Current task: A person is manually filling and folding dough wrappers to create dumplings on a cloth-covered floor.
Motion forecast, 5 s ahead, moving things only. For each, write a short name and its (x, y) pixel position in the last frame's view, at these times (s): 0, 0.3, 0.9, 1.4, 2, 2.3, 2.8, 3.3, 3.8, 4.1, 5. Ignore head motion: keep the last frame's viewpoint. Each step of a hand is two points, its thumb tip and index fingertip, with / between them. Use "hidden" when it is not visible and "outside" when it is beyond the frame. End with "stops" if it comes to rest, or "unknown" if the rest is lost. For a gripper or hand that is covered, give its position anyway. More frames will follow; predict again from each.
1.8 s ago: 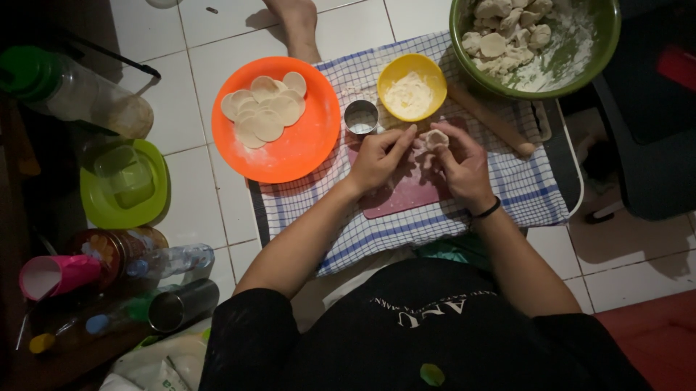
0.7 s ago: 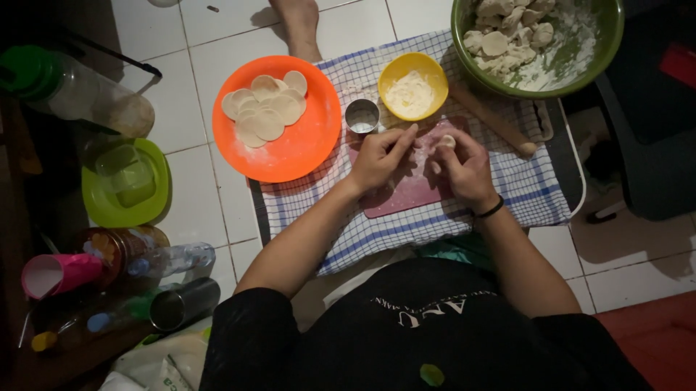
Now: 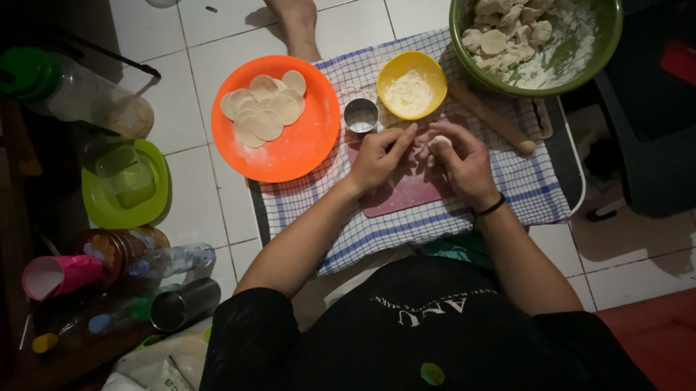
small piece of white dough: (439, 143) (443, 144) (448, 145) (443, 152) (439, 145) (427, 158) (427, 155) (421, 156) (434, 148) (438, 152) (437, 142)
left hand: (414, 135)/(420, 149) (416, 134)/(421, 150) (414, 132)/(418, 153) (414, 134)/(418, 153) (414, 133)/(417, 151) (413, 134)/(415, 154) (413, 134)/(415, 153) (412, 133)/(416, 149) (413, 133)/(417, 147) (411, 134)/(416, 147) (430, 160)/(421, 145)
right hand: (437, 139)/(433, 126) (431, 145)/(427, 128) (434, 144)/(429, 135) (451, 138)/(434, 143) (421, 152)/(425, 137) (416, 157)/(413, 154) (416, 155)/(416, 147) (415, 160)/(416, 148) (425, 154)/(424, 140) (431, 154)/(429, 147) (421, 142)/(426, 130)

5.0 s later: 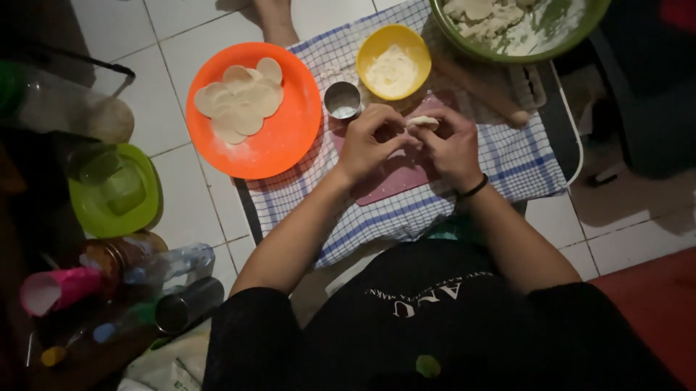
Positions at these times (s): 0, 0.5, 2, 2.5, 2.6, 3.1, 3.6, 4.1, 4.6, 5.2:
small piece of white dough: (422, 124) (422, 127) (407, 123) (413, 116) (411, 123) (395, 120) (405, 121) (404, 121) (409, 121) (388, 138)
left hand: (416, 142)/(406, 128) (407, 132)/(407, 127) (401, 130)/(397, 127) (406, 129)/(405, 120) (409, 135)/(405, 117) (400, 124)/(397, 123) (394, 125)/(399, 128) (403, 131)/(398, 128) (407, 129)/(404, 125) (394, 142)/(389, 135)
right hand: (406, 125)/(410, 112) (414, 132)/(408, 121) (413, 131)/(408, 117) (424, 118)/(423, 100) (420, 123)/(421, 107) (394, 145)/(403, 110) (402, 131)/(406, 115) (401, 133)/(403, 118) (409, 135)/(410, 109) (390, 135)/(384, 124)

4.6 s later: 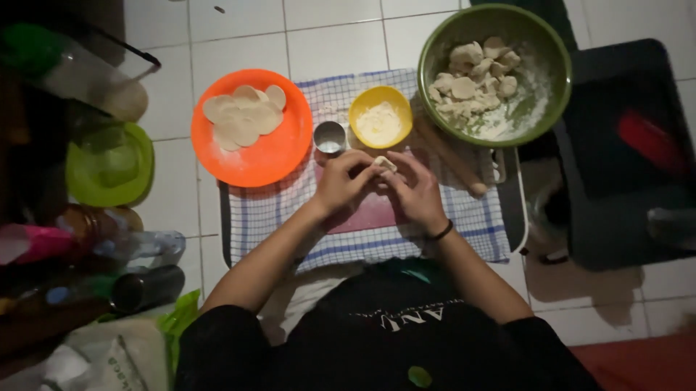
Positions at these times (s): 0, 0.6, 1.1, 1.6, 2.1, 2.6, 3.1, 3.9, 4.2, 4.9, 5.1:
small piece of white dough: (385, 165) (363, 175) (366, 175) (365, 171) (361, 170) (362, 162) (357, 173) stops
left hand: (381, 172)/(380, 167) (367, 180)/(365, 173) (361, 179)/(361, 174) (358, 173)/(359, 170) (363, 175)/(362, 170) (355, 169)/(355, 162) (359, 172)/(359, 169) (363, 175)/(358, 169) (356, 171)/(351, 170) (365, 179)/(358, 169) (362, 176)/(359, 173)
right hand: (382, 177)/(388, 155) (365, 172)/(362, 161) (368, 178)/(365, 169) (367, 170)/(364, 164) (360, 162)/(360, 163) (361, 172)/(363, 151) (359, 176)/(358, 169) (362, 172)/(363, 157) (359, 172)/(358, 158) (354, 182)/(354, 155) (360, 181)/(353, 163)

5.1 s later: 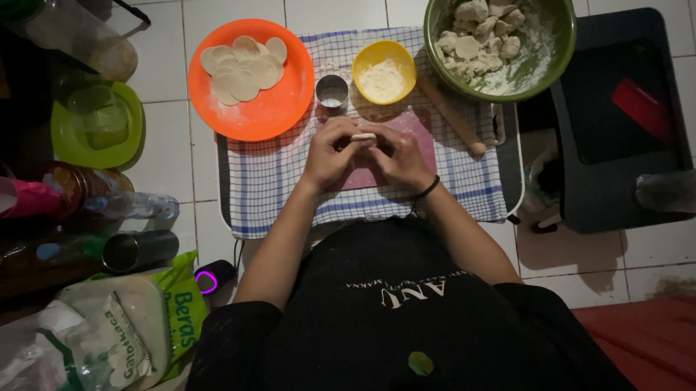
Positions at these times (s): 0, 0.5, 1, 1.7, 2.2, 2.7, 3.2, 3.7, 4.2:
left hand: (368, 142)/(365, 138) (365, 142)/(359, 136) (369, 146)/(365, 136) (365, 141)/(363, 140) (360, 134)/(361, 135) (362, 137)/(364, 128) (358, 130)/(355, 130) (355, 127)/(357, 124) (362, 136)/(362, 130)
right hand: (365, 148)/(359, 127) (360, 152)/(356, 120) (363, 152)/(352, 124) (362, 148)/(359, 120) (359, 145)/(359, 122) (369, 134)/(375, 111) (359, 144)/(360, 121) (371, 130)/(371, 123) (364, 143)/(368, 126)

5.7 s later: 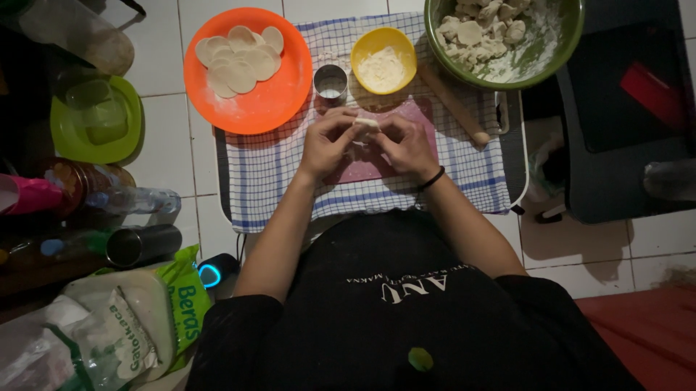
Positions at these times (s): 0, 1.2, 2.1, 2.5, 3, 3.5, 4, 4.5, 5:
right hand: (370, 137)/(366, 131) (369, 127)/(370, 122) (367, 131)/(367, 120) (364, 136)/(365, 126) (360, 136)/(362, 110) (359, 140)/(356, 113) (357, 138)/(356, 109) (371, 124)/(375, 109) (364, 137)/(361, 121)

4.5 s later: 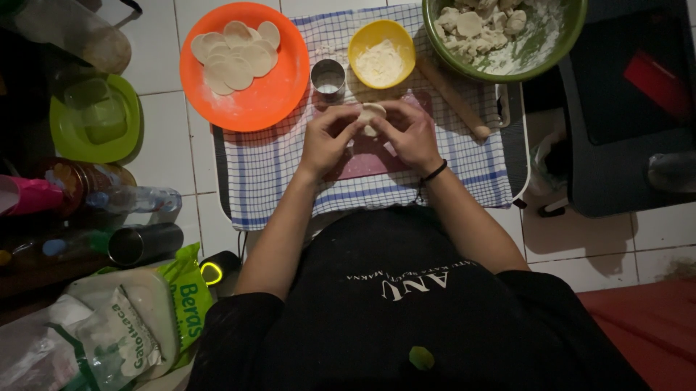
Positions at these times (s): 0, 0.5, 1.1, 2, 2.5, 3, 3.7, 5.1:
small piece of white dough: (372, 117) (368, 118) (367, 122) (365, 120) (362, 119) (364, 117) (387, 103) (392, 108)
left hand: (368, 125)/(364, 111) (365, 120)/(362, 114) (361, 123)/(358, 116) (366, 127)/(363, 108) (364, 126)/(361, 114) (360, 119)/(358, 111) (348, 108)/(352, 107) (354, 109)/(361, 111)
right hand: (371, 120)/(374, 105) (363, 133)/(361, 117) (369, 127)/(370, 114) (363, 133)/(364, 109) (366, 129)/(364, 115) (362, 127)/(367, 102) (377, 111)/(384, 85) (387, 110)/(379, 104)

